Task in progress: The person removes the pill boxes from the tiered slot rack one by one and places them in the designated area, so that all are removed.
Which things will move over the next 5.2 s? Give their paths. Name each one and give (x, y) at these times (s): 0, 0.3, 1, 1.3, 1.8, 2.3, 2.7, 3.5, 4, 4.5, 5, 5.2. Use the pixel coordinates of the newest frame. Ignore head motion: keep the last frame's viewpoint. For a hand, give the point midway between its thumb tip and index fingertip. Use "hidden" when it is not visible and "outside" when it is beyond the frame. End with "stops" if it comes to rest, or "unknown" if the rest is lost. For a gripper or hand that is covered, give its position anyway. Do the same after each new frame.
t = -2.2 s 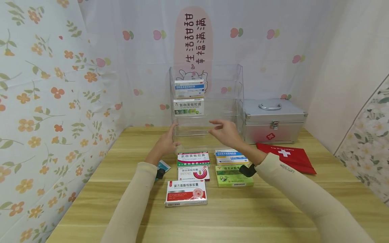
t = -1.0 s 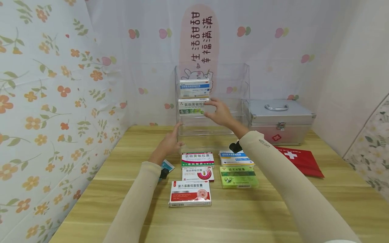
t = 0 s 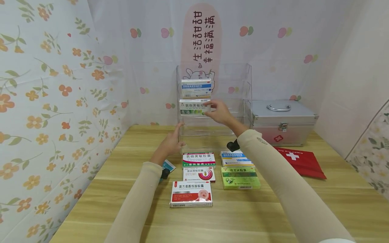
white and green pill box: (195, 107) (195, 106) (201, 103) (204, 104) (205, 112) (207, 122) (212, 129) (220, 144) (224, 155) (229, 168) (232, 181) (235, 185)
right hand: (206, 109) (207, 108) (213, 103) (217, 104) (221, 111) (224, 121) (230, 128) (237, 142) (241, 153) (246, 165) (250, 176) (252, 180)

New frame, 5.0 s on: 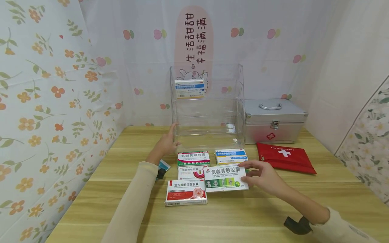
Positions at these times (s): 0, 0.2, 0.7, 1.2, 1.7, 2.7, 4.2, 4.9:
white and green pill box: (226, 178) (228, 182) (230, 192) (231, 193) (232, 196) stops
right hand: (242, 173) (244, 176) (246, 183) (247, 188) (248, 193) (249, 193) (239, 169) (231, 151)

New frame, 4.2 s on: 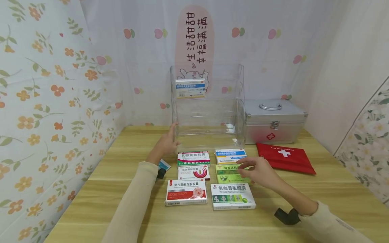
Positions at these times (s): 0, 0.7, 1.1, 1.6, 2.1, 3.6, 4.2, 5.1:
right hand: (240, 169) (232, 151) (226, 142) (223, 130) (219, 120) (205, 94) (201, 89) (200, 89)

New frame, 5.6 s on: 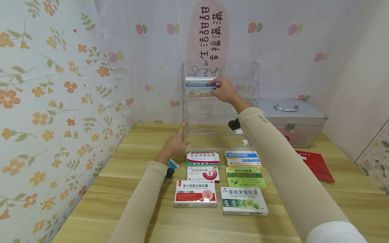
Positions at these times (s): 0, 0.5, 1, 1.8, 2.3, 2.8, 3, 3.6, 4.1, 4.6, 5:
white and blue pill box with yellow stripe: (201, 86) (207, 83) (213, 82) (221, 86) (224, 94) (227, 102) (228, 105) (231, 116) (234, 125) (242, 134) (249, 144)
right hand: (212, 89) (219, 84) (225, 82) (233, 87) (236, 95) (241, 102) (242, 104) (245, 115) (250, 123) (259, 132) (266, 141)

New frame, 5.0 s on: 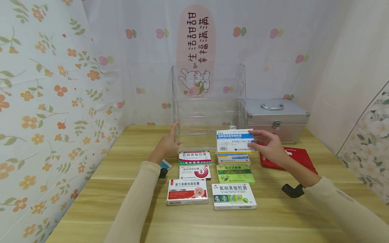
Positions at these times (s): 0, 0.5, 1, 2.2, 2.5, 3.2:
white and blue pill box with yellow stripe: (235, 141) (244, 151) (264, 165) (275, 182) (277, 185) (276, 186)
right hand: (252, 138) (261, 147) (281, 159) (291, 177) (292, 179) (290, 180)

